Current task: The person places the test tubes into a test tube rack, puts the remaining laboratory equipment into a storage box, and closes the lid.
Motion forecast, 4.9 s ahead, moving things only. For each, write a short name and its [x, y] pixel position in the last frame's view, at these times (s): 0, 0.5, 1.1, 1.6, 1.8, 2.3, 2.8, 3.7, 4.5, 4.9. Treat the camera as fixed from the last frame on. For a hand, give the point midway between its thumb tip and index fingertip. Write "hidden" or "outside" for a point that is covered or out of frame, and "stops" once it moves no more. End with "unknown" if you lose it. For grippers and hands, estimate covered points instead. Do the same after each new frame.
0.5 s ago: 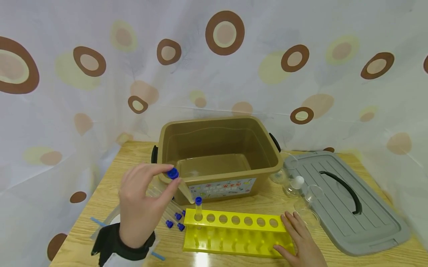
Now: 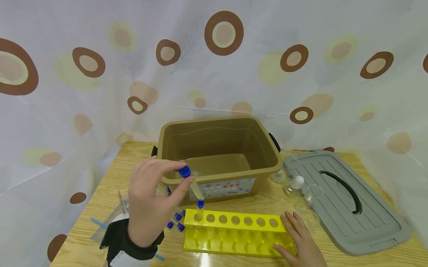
clear test tube with blue cap: [194, 186] [209, 193] [209, 198] [207, 200] [208, 202] [208, 206] [210, 210] [210, 213] [212, 219] [212, 219]
left hand: [195, 171] [215, 176] [215, 182] [214, 183] [215, 185] [216, 189] [218, 193] [219, 197] [183, 203] [177, 221]

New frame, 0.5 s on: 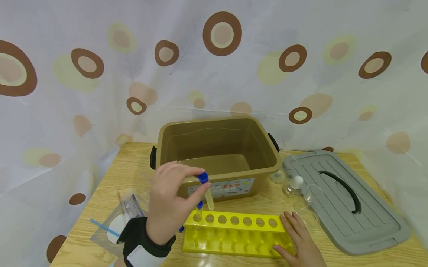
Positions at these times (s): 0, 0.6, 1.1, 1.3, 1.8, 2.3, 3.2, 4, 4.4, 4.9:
clear test tube with blue cap: [207, 194] [207, 198] [206, 200] [207, 202] [207, 207] [209, 210] [209, 213] [211, 219] stops
left hand: [213, 176] [214, 182] [213, 183] [214, 185] [215, 189] [217, 193] [218, 198] [182, 203] [176, 222] [183, 218]

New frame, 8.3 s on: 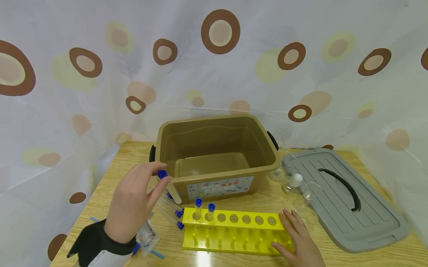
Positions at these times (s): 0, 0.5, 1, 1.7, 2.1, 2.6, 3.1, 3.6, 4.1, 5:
clear test tube with blue cap: [171, 189] [187, 189] [217, 193] [229, 201] [225, 203] [222, 207] [222, 213] stops
left hand: [175, 172] [196, 165] [228, 172] [242, 186] [238, 187] [233, 191] [230, 198] [228, 198] [229, 200] [185, 193]

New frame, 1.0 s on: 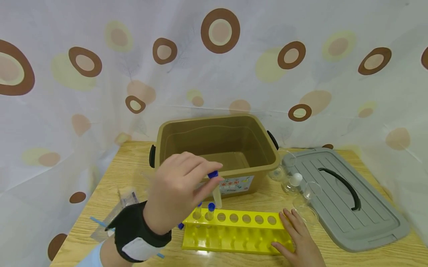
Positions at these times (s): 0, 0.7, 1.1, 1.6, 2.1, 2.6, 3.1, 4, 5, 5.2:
clear test tube with blue cap: [217, 192] [229, 201] [226, 202] [223, 207] [222, 212] [223, 213] [224, 214] [219, 214] stops
clear test tube with blue cap: [167, 213] [167, 213] [167, 213] [167, 213] [167, 213] [167, 213] [167, 213] [167, 213] [167, 210] [160, 202]
left hand: [228, 172] [242, 185] [238, 186] [233, 191] [230, 198] [228, 198] [229, 200] [185, 193] [184, 214] [179, 208]

